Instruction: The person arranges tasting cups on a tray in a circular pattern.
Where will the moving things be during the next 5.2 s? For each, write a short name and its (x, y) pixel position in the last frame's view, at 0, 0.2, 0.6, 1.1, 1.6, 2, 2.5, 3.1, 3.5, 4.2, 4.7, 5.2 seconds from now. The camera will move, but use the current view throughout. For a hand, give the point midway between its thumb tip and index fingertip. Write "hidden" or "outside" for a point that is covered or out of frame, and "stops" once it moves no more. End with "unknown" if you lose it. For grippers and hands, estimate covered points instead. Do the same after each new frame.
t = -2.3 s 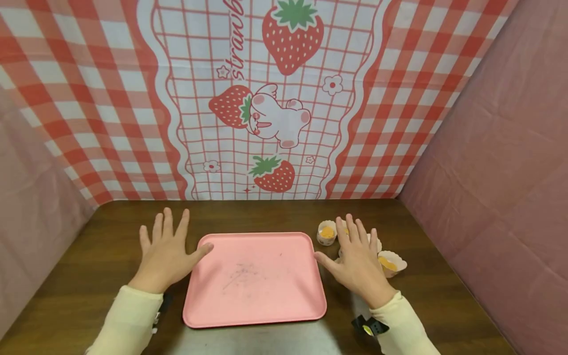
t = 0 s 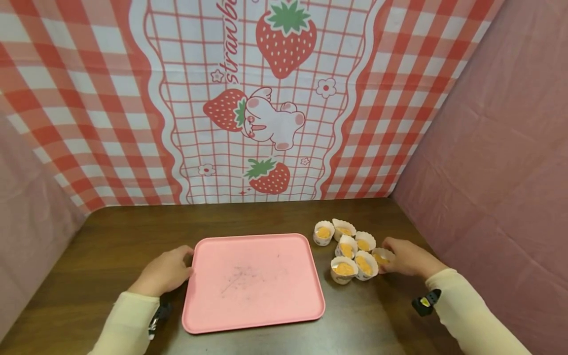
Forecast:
pink paper cup with orange filling: (383, 259) (382, 259) (383, 256) (386, 242) (377, 227) (354, 228) (342, 233) (336, 235) (335, 237) stops
right hand: (383, 258) (382, 257) (385, 256) (385, 241) (377, 224) (358, 225) (345, 229) (340, 232) (338, 232) stops

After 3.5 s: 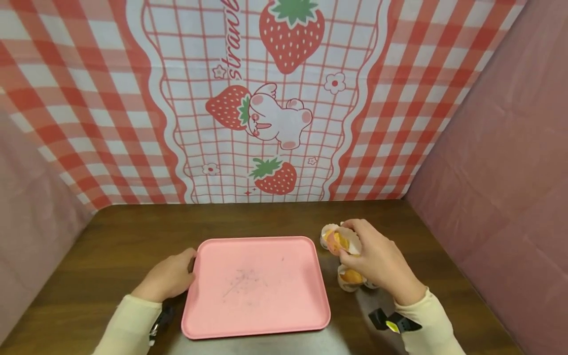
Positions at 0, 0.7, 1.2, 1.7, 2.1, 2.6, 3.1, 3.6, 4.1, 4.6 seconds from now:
pink paper cup with orange filling: (343, 243) (340, 244) (343, 243) (341, 246) (331, 246) (299, 249) (262, 249) (237, 252) (224, 253) (224, 256)
right hand: (345, 237) (343, 238) (344, 236) (343, 239) (334, 244) (302, 247) (266, 248) (239, 251) (228, 251) (228, 252)

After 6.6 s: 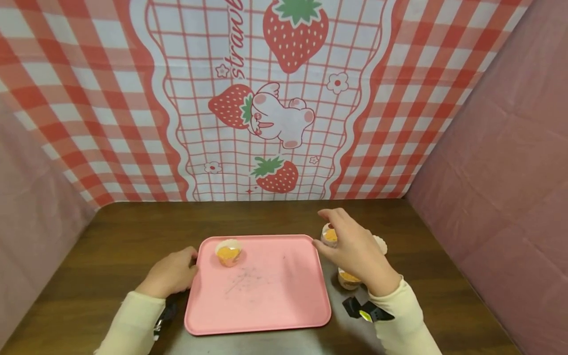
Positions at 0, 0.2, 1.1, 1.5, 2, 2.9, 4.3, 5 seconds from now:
right hand: (321, 227) (321, 228) (321, 231) (321, 231) (320, 231) (336, 229) (327, 232) (327, 228)

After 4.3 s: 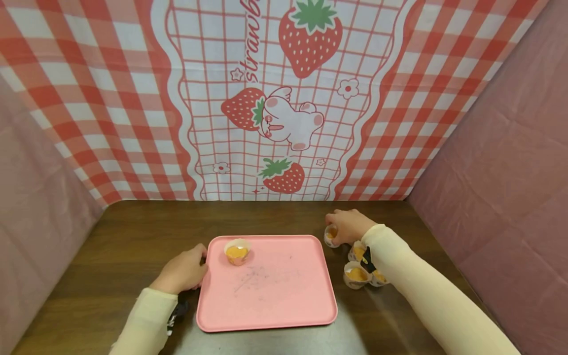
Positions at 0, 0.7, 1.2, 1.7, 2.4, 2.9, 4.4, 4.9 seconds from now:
white patterned paper cup with orange filling: (333, 236) (331, 230) (331, 226) (320, 231) (313, 233) (310, 237) (250, 275) (235, 279)
right hand: (333, 232) (334, 229) (334, 226) (320, 229) (317, 234) (315, 236) (253, 273) (240, 276)

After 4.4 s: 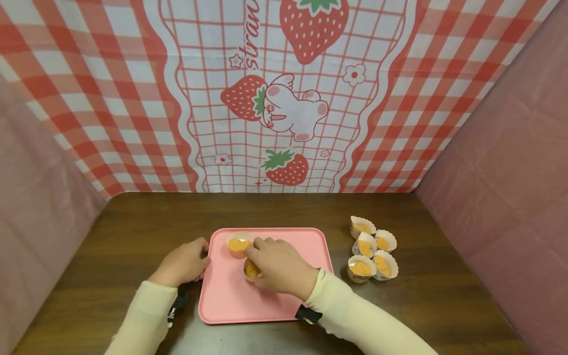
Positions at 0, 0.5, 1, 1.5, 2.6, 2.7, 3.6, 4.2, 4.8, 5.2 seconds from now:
white patterned paper cup with orange filling: (252, 269) (236, 273) (233, 272) (237, 266) stops
right hand: (255, 267) (242, 270) (239, 266) (264, 251) (313, 232) (314, 232) (313, 234) (313, 235) (310, 238) (316, 233)

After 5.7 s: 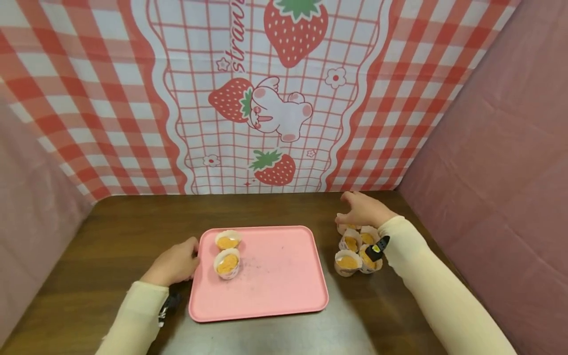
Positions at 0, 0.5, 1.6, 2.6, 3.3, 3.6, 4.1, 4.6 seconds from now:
crimped paper cup with orange filling: (347, 227) (343, 222) (342, 222) (325, 207) (312, 214) (310, 216) stops
right hand: (342, 209) (345, 215) (347, 221) (329, 208) (314, 214) (313, 215) stops

